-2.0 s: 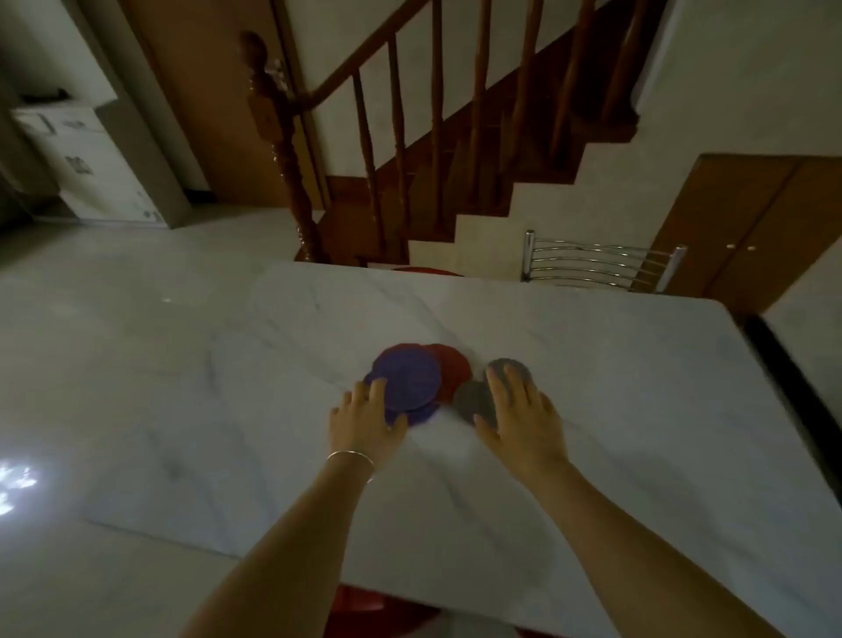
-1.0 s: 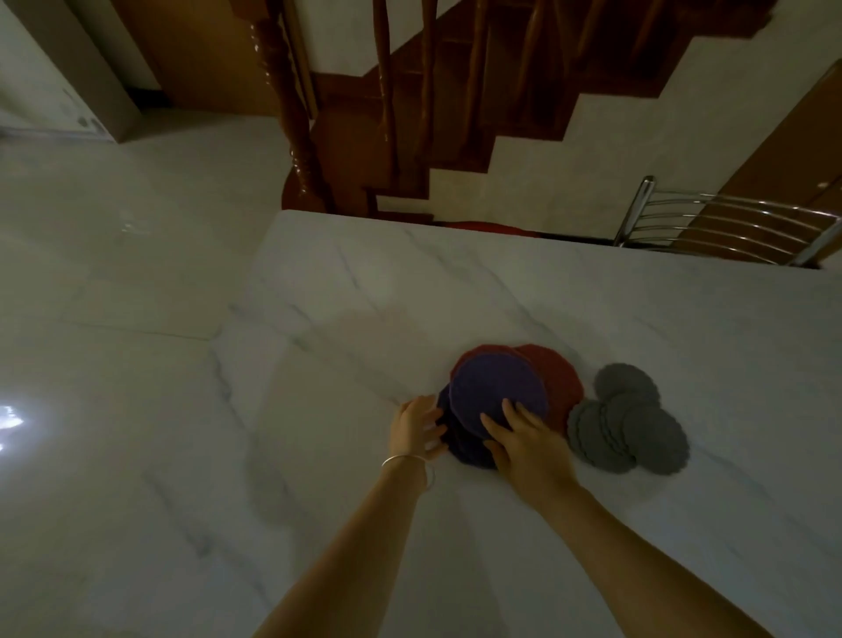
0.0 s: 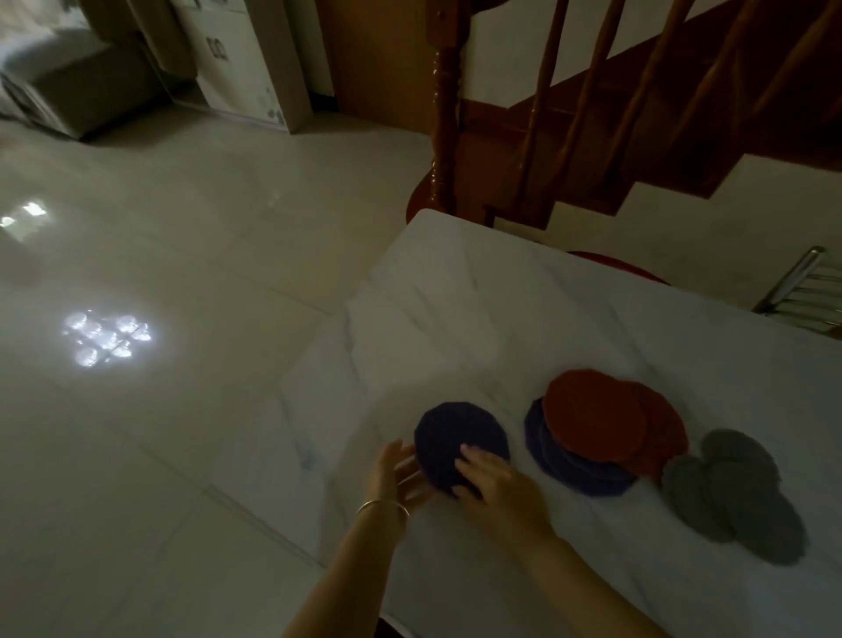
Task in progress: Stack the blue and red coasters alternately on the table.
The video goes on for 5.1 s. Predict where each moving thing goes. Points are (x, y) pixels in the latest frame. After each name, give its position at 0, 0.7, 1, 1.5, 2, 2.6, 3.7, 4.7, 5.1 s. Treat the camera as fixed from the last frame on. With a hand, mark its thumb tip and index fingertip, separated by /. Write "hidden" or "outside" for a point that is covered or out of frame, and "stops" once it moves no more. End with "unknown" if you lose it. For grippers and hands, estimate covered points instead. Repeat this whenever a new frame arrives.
red coaster: (593, 414) (599, 401) (480, 412) (462, 445) (462, 447) (432, 453) hidden hidden hidden
red coaster: (657, 431) (657, 431) (657, 431) (657, 431) (636, 421) (478, 433) (468, 447) (428, 444) (426, 439)
blue coaster: (592, 468) (592, 468) (592, 468) (592, 468) (592, 468) (592, 468) (631, 405) (503, 447) (511, 447)
blue coaster: hidden hidden hidden (562, 445) (562, 445) (562, 445) (562, 445) (588, 440) (591, 426)
left hand: (406, 445)/(425, 453) (406, 437)/(424, 444) (406, 437)/(423, 442) (417, 444)/(426, 447) (411, 441)/(420, 441) (403, 432)/(423, 437) (412, 433)/(425, 440) (443, 445)/(429, 440) (439, 458)/(422, 441)
right hand: (460, 482)/(457, 451) (603, 458)/(594, 423) (499, 438)/(485, 413) (463, 519)/(450, 482) (603, 443)/(624, 414) (469, 504)/(465, 459) (610, 442)/(616, 419) (551, 471)/(582, 421) (587, 497)/(593, 459)

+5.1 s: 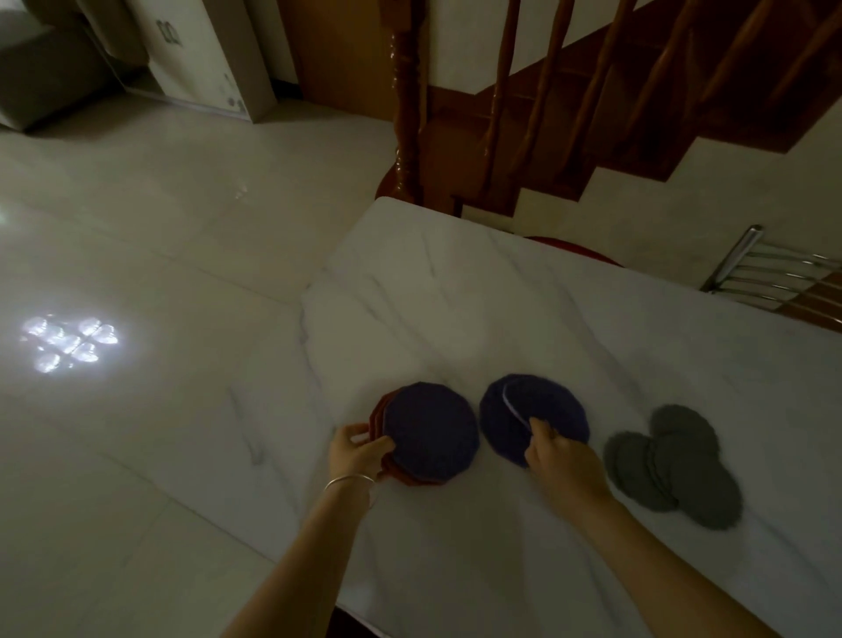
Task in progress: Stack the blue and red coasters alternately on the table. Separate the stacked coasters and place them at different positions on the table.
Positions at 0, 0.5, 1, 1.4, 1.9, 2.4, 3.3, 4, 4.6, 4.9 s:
red coaster: (380, 429) (375, 432) (377, 436) (378, 429) (377, 432) (375, 436) (459, 393) outside outside outside
blue coaster: (430, 430) (405, 443) hidden hidden hidden hidden hidden hidden hidden hidden
blue coaster: (539, 406) (435, 407) (428, 427) (429, 431) (429, 434) hidden hidden hidden hidden hidden
blue coaster: (500, 424) (500, 424) (500, 424) (523, 415) (530, 362) (427, 427) (528, 413) outside outside outside
left hand: (393, 447)/(376, 430) (382, 444)/(379, 436) (382, 423)/(383, 432) (399, 447)/(382, 434) (383, 426)/(381, 432) (369, 416)/(386, 434) (465, 417)/(455, 395) outside outside outside
right hand: (538, 476)/(544, 439) (449, 454)/(447, 415) (422, 498)/(418, 458) (490, 438)/(508, 400) (536, 401)/(536, 371) (439, 498)/(422, 456) (517, 424)/(555, 392) outside outside outside

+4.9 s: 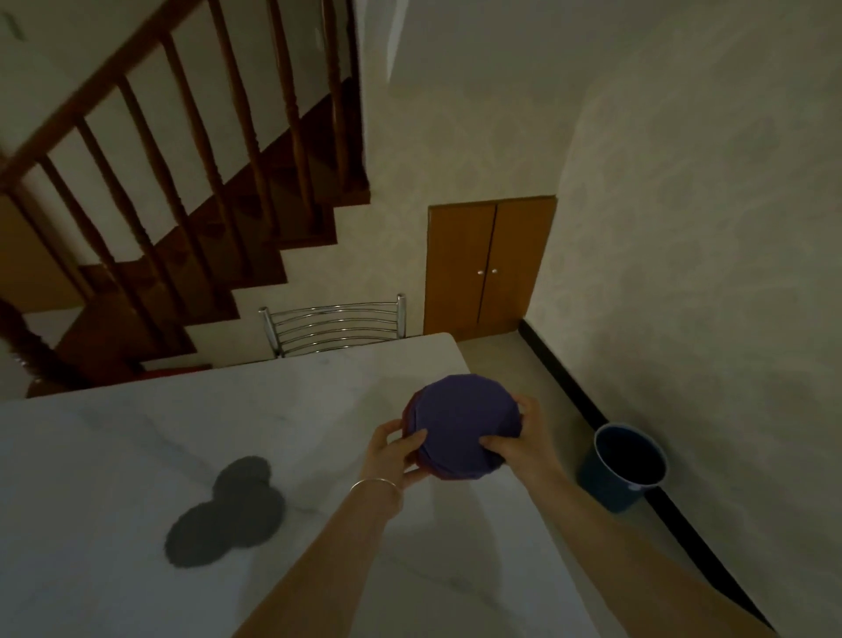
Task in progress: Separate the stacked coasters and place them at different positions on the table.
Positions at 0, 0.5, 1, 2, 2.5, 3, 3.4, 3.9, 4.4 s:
red coaster: (409, 421) (370, 412) (370, 434) (377, 505) (380, 507) (339, 465) (258, 477) (143, 563) outside
blue coaster: hidden hidden hidden (369, 468) (373, 469) (372, 452) (319, 459) (228, 546) (186, 599)
blue coaster: (466, 425) (415, 409) (411, 429) (452, 438) stops
left hand: (429, 437)/(412, 426) (389, 421)/(373, 412) (386, 443)/(370, 433) (347, 482)/(334, 475) (351, 483)/(338, 476) (359, 468)/(357, 460) (271, 488)/(287, 468) (140, 592)/(176, 550) outside/(145, 616)
right hand: (477, 443)/(503, 400) (416, 434)/(432, 379) (428, 469)/(406, 433) (465, 467)/(448, 450) (461, 477)/(448, 465) (382, 489)/(372, 441) (306, 512)/(299, 481) outside/(175, 578) outside/(165, 636)

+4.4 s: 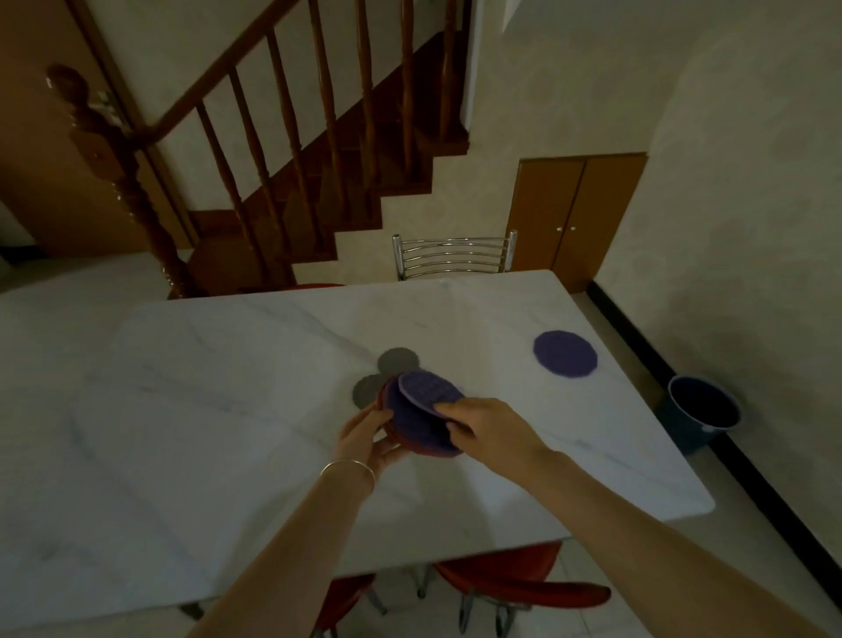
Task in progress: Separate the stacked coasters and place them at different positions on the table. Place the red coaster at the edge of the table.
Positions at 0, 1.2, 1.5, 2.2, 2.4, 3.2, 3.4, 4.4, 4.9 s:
red coaster: (387, 414) (344, 530) (298, 475) (126, 392) (111, 414) (18, 487) (25, 505) (5, 393) outside
blue coaster: (414, 424) (351, 484) (337, 466) (164, 370) (110, 377) (202, 490) (203, 497) (190, 486) (190, 486)
blue coaster: (432, 393) (460, 468) stops
left hand: (394, 417)/(397, 406) (315, 503)/(317, 493) (310, 487)/(312, 475) (116, 385)/(139, 374) (87, 400)/(104, 391) outside outside outside/(6, 395) outside
right hand: (451, 421)/(436, 403) (463, 510)/(451, 490) (337, 485)/(350, 435) (107, 404)/(133, 374) (73, 403)/(87, 412) (180, 544)/(182, 508) (179, 547)/(182, 513) outside/(8, 386) outside

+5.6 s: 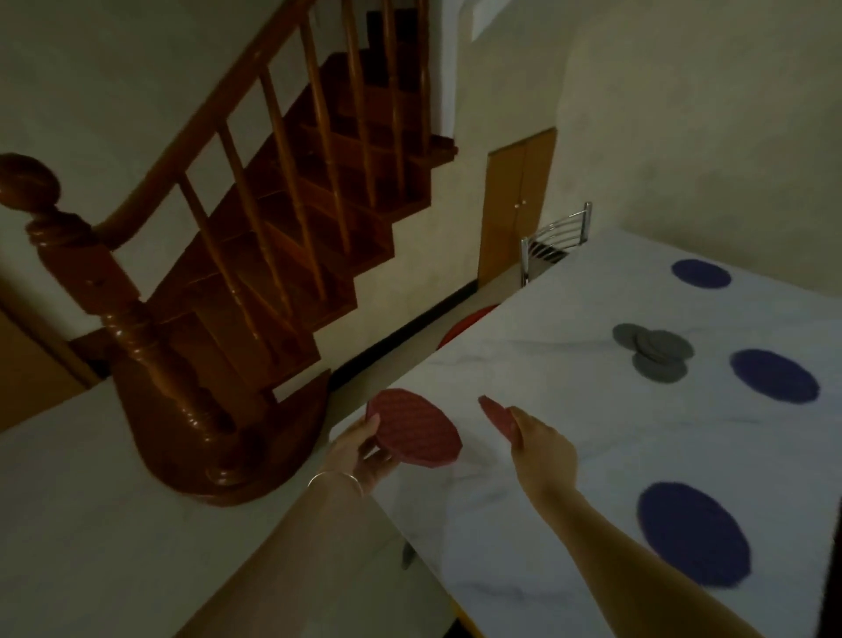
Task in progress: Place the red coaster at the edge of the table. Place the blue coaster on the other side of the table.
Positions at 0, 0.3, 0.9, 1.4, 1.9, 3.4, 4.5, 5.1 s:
blue coaster: hidden hidden hidden hidden hidden (484, 277) (546, 331) (519, 342)
red coaster: (413, 428) (445, 382) (441, 409) (420, 420) (420, 425) (496, 264) (498, 386) (478, 395)
red coaster: (499, 418) (519, 417) (505, 503) (503, 509) (500, 512) (505, 525) stops
left hand: (385, 420)/(388, 418) (419, 368)/(427, 368) (420, 386)/(429, 391) (400, 403)/(405, 403) (398, 406)/(404, 406) (469, 250)/(479, 250) (543, 302)/(553, 303) (516, 309)/(529, 317)
right hand: (518, 424)/(506, 417) (536, 428)/(525, 411) (466, 535)/(474, 499) (475, 531)/(478, 497) (460, 523)/(478, 510) (474, 262)/(486, 259) (454, 348)/(477, 347) (432, 355)/(456, 359)

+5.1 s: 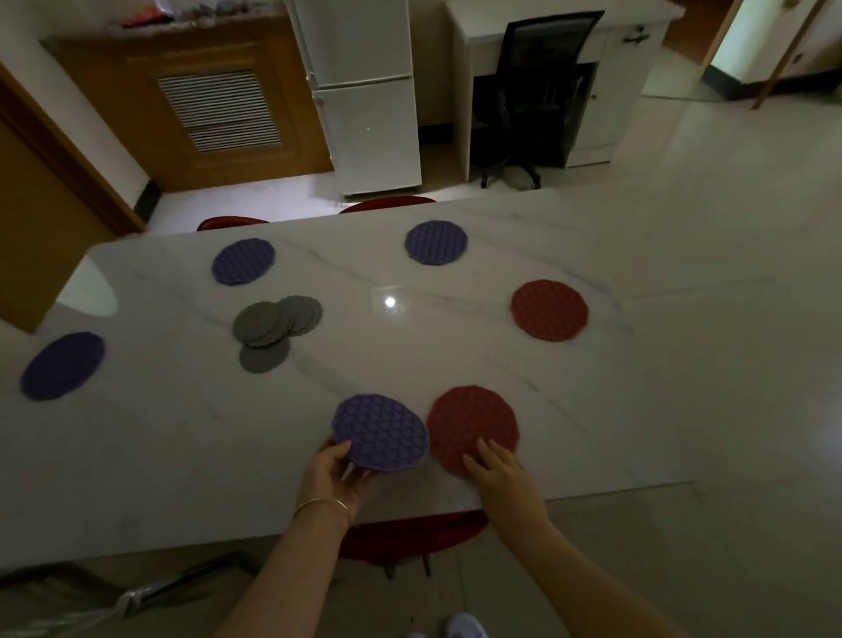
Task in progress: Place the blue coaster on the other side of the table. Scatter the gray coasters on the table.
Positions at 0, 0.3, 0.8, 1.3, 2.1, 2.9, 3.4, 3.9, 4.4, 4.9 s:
blue coaster: (380, 431) (380, 435) (246, 394) (176, 423) (208, 464) (196, 466) (191, 472) stops
red coaster: (472, 429) (472, 428) (492, 419) (492, 419) (492, 419) (492, 419) (492, 419) (492, 419) (492, 419) hidden
gray scalloped coaster: (257, 321) (257, 321) (257, 321) (257, 321) (257, 321) (257, 321) (257, 321) (253, 321) (212, 338) (195, 370)
left hand: (355, 446)/(352, 425) (354, 450)/(351, 430) (201, 410)/(203, 392) (115, 439)/(114, 431) (151, 511)/(158, 461) (157, 444)/(165, 414) (178, 319)/(182, 323) (194, 328)/(200, 339) (205, 343)/(212, 341) (174, 376)/(174, 367)
right hand: (497, 522)/(475, 478) (494, 502)/(473, 464) (267, 434)/(250, 394) (174, 449)/(153, 431) (187, 508)/(189, 483) (191, 453)/(198, 419) (249, 341)/(253, 313) (254, 336)/(259, 318) (229, 361)/(211, 346) (266, 341)/(268, 326)

